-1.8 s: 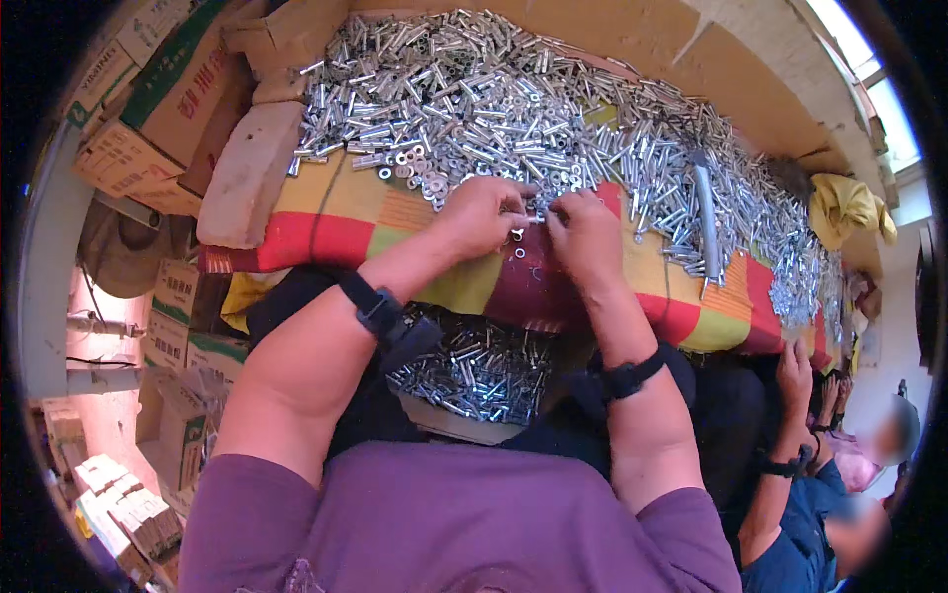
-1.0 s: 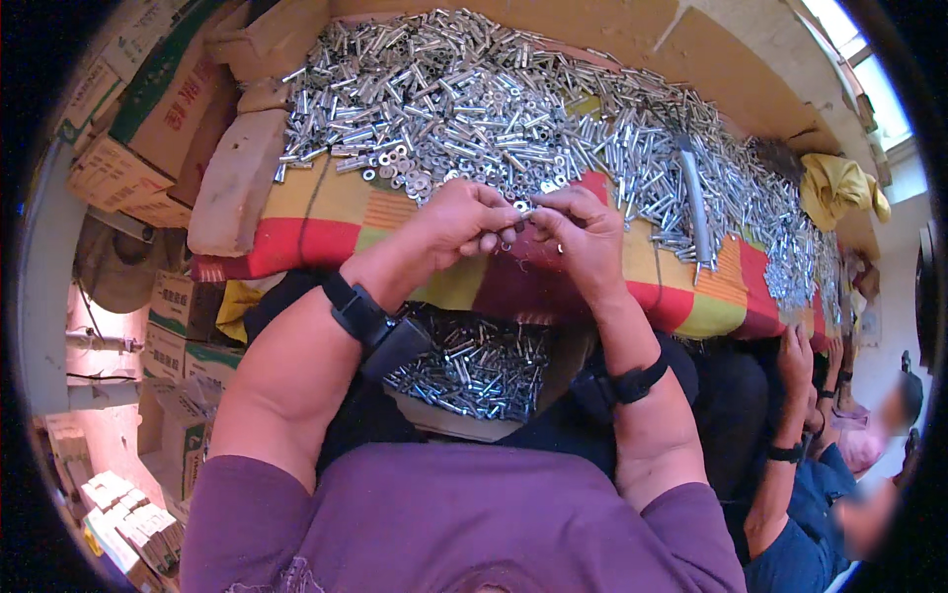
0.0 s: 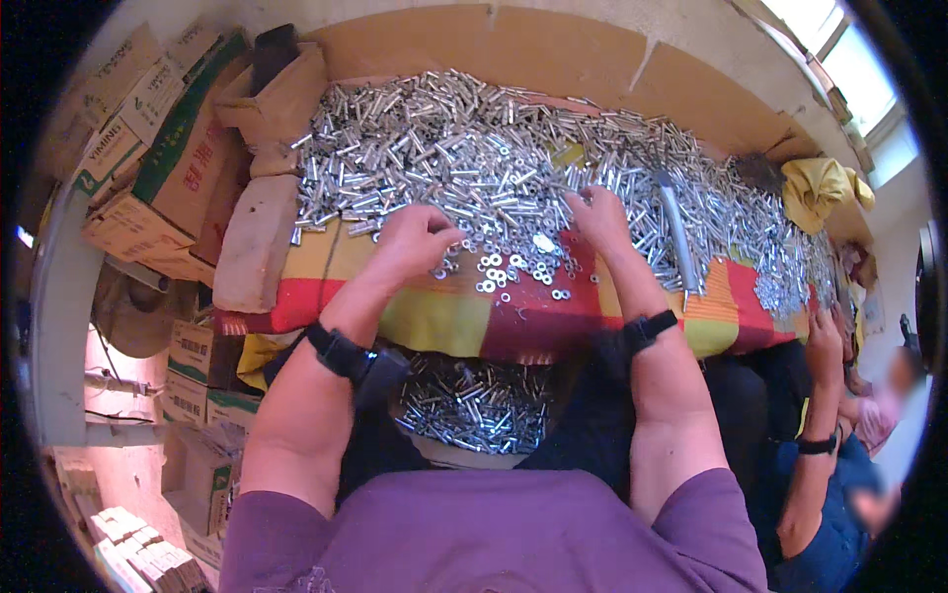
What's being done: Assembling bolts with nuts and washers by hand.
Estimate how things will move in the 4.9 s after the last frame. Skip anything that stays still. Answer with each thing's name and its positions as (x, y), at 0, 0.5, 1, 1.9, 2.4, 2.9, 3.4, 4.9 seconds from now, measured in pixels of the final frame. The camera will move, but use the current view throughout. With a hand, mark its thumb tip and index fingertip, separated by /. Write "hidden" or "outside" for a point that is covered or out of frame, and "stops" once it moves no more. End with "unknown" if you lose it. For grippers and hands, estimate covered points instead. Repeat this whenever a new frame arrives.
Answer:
bunch of silver sleeved bolts: hidden hidden hidden (489, 258) (505, 268) (490, 275) (423, 225) (458, 261)
silver bolt: hidden (548, 215) (556, 219) (554, 235) (551, 255) (501, 262) hidden hidden
left hand: (462, 243)/(457, 242) (488, 223)/(486, 202) (454, 235)/(451, 228) (491, 234)/(497, 247) (510, 246)/(519, 263) (500, 243)/(497, 257) (441, 229)/(437, 235) (459, 225)/(462, 249)
right hand: (569, 192)/(581, 199) (542, 218)/(553, 233) (544, 222)/(551, 239) (552, 238)/(545, 228) (571, 262)/(567, 255) (515, 259)/(515, 274) (502, 271)/(499, 261) (495, 269)/(497, 272)

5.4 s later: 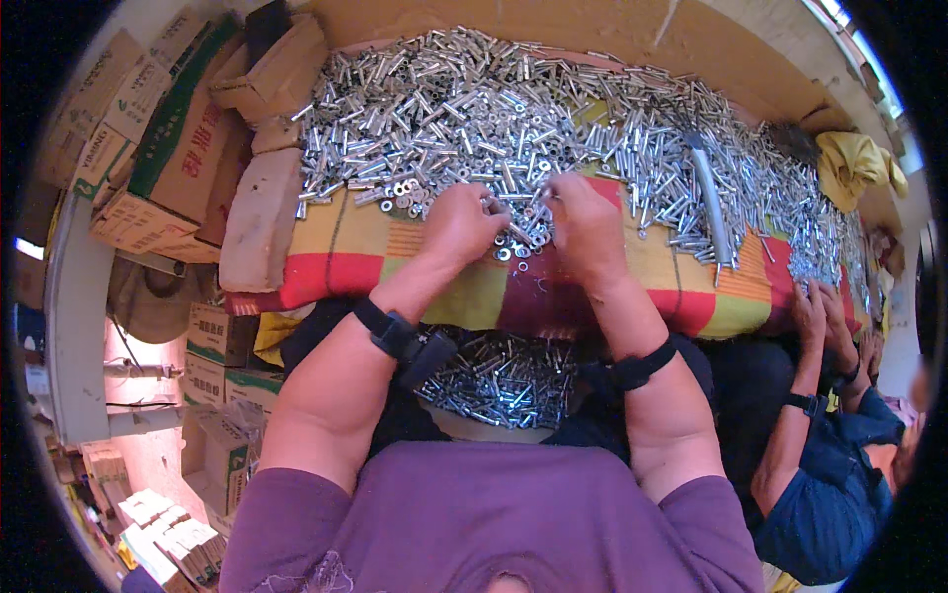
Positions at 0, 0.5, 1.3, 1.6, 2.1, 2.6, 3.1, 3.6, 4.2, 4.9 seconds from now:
bunch of silver sleeved bolts: (490, 206) (488, 219) (497, 178) (493, 179) (495, 236) (485, 202) (509, 233) (494, 229) (489, 219) (483, 209)
silver bolt: hidden hidden hidden hidden hidden hidden (579, 209) (519, 221) hidden hidden
silver bolt: hidden hidden hidden hidden hidden hidden hidden hidden (577, 192) (532, 206)
left hand: (504, 221)/(491, 214) (500, 212)/(505, 217) (517, 183)/(508, 179) (515, 188)/(501, 186) (508, 210)/(510, 216) (506, 216)/(505, 200) (515, 242)/(515, 227) (508, 209)/(508, 219) (516, 188)/(485, 181) (511, 212)/(509, 212)
right hand: (550, 199)/(554, 193) (557, 198)/(551, 198) (556, 213)/(553, 207) (569, 205)/(576, 198) (519, 217)/(533, 216) (538, 201)/(549, 202) (568, 213)/(566, 210) (526, 240)/(525, 240) (588, 202)/(592, 198) (556, 194)/(552, 200)

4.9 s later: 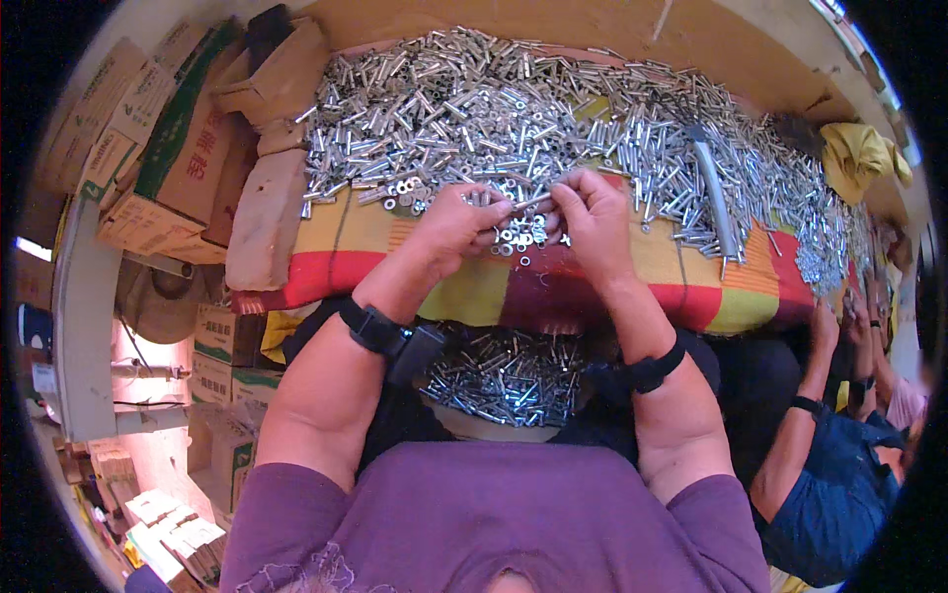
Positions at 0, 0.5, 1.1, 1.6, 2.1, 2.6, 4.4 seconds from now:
bunch of silver sleeved bolts: (483, 205) (457, 187) (469, 165) (485, 197) (479, 177) hidden hidden
left hand: (511, 207)/(509, 207) (460, 145)/(461, 162) (486, 173)/(473, 176) (493, 173)/(492, 182) (491, 147)/(500, 151) (493, 167)/(490, 156) (514, 182)/(502, 178)
right hand: (555, 188)/(552, 193) (513, 198)/(525, 205) (521, 222)/(532, 218) (526, 230)/(536, 227) (553, 181)/(546, 173) (572, 181)/(579, 177) (566, 180)/(578, 188)

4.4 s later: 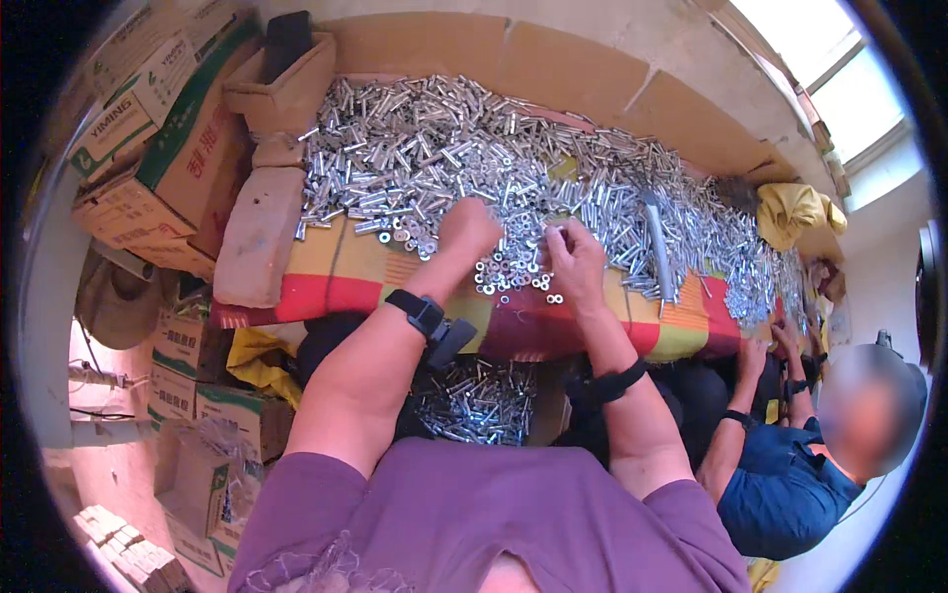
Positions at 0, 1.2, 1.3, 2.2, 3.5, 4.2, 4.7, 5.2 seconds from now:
bunch of silver sleeved bolts: hidden (489, 256) (475, 234) (496, 241) (489, 270) (488, 263) (487, 258) (439, 275)
silver bolt: hidden hidden (528, 191) (549, 234) hidden hidden hidden hidden
silver bolt: hidden hidden hidden hidden hidden (558, 235) (533, 243) (453, 263)
left hand: (494, 230)/(482, 225) (498, 230)/(502, 239) (482, 211)/(487, 215) (520, 240)/(513, 237) (504, 242)/(504, 250) (489, 240)/(484, 234) (510, 256)/(508, 252) (451, 242)/(452, 249)
right hand: (543, 235)/(552, 242) (530, 209)/(526, 212) (532, 207)/(529, 200) (568, 230)/(563, 233) (509, 263)/(509, 275) (548, 242)/(549, 245) (555, 230)/(545, 238) (464, 262)/(461, 275)

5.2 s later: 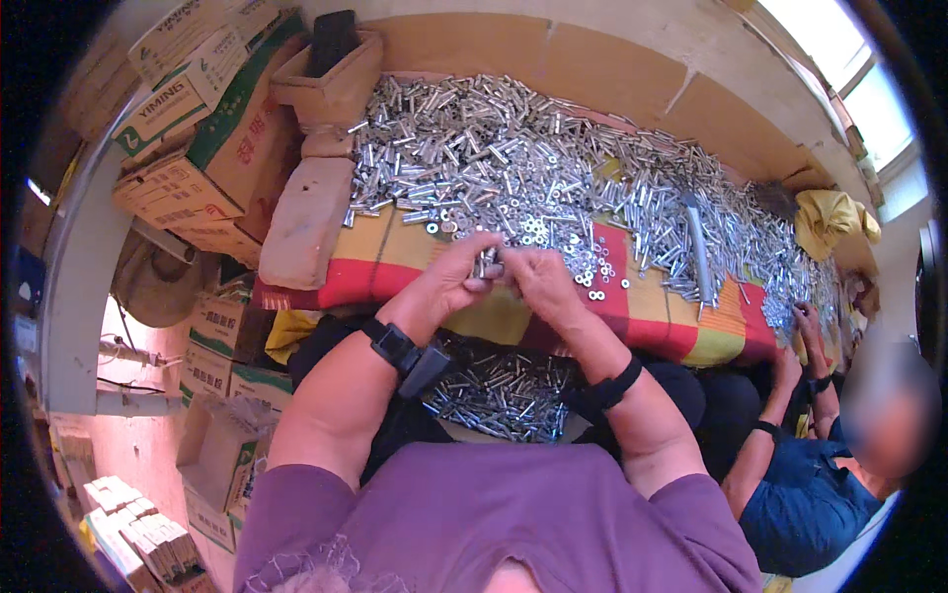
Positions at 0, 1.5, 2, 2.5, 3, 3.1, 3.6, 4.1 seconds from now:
bunch of silver sleeved bolts: (486, 265) (477, 248) (468, 256) (433, 256) (440, 231) (441, 226) (473, 258) (518, 259)
silver bolt: hidden (531, 219) (515, 239) hidden hidden hidden hidden hidden
left hand: (498, 233)/(499, 241) (500, 235)/(499, 237) (492, 248)/(488, 248) (441, 226)/(444, 235) (433, 235)/(426, 232) (443, 237)/(434, 236) (492, 236)/(491, 243) (530, 230)/(541, 237)
right hand: (511, 253)/(506, 266) (552, 206)/(548, 213) (533, 228)/(532, 236) (486, 233)/(500, 245) (524, 221)/(530, 222) (524, 226)/(528, 224) (508, 274)/(512, 262) (536, 261)/(532, 225)

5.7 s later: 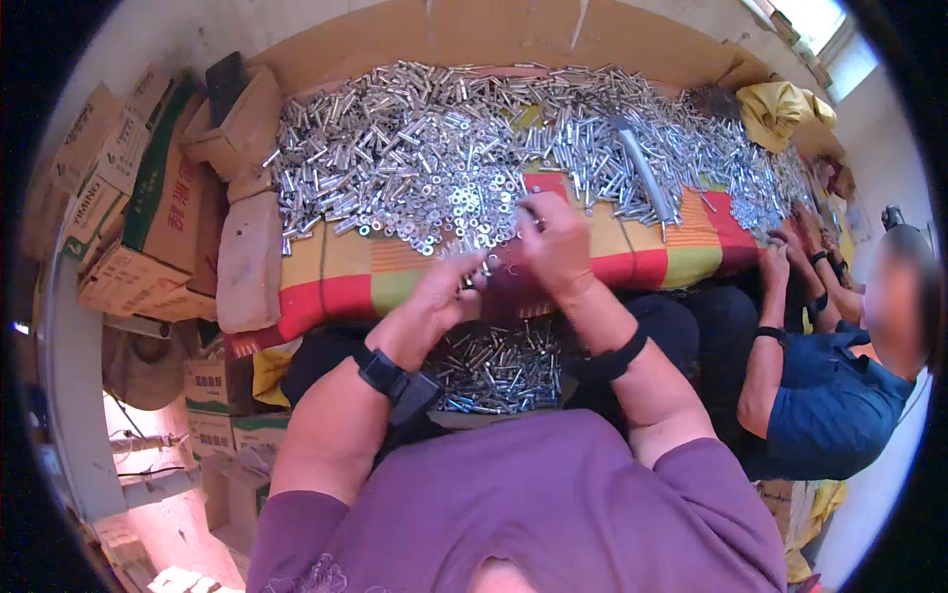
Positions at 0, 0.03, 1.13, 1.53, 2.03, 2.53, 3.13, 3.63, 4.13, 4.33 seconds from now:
bunch of silver sleeved bolts: (474, 274) (473, 270) (453, 227) (460, 234) (450, 211) (444, 236) (460, 258) (459, 242) stops
flat silver washer: hidden hidden hidden hidden hidden (526, 233) (490, 260) hidden hidden hidden
flat silver washer: hidden hidden hidden hidden hidden hidden hidden (524, 231) (492, 242) (491, 243)
left hand: (483, 253)/(489, 252) (480, 251)/(485, 250) (473, 236)/(464, 227) (477, 248)/(467, 242) (468, 227)/(457, 218) (467, 250)/(458, 243) (483, 277)/(479, 260) (474, 260)/(470, 245) stops
right hand: (523, 217)/(525, 210) (541, 207)/(543, 202) (529, 219)/(533, 211) (533, 220)/(539, 214) (538, 215)/(538, 205) (536, 224)/(543, 219) (501, 264)/(503, 264) (527, 234)/(535, 230) (501, 238)/(503, 243) (501, 249)/(497, 243)

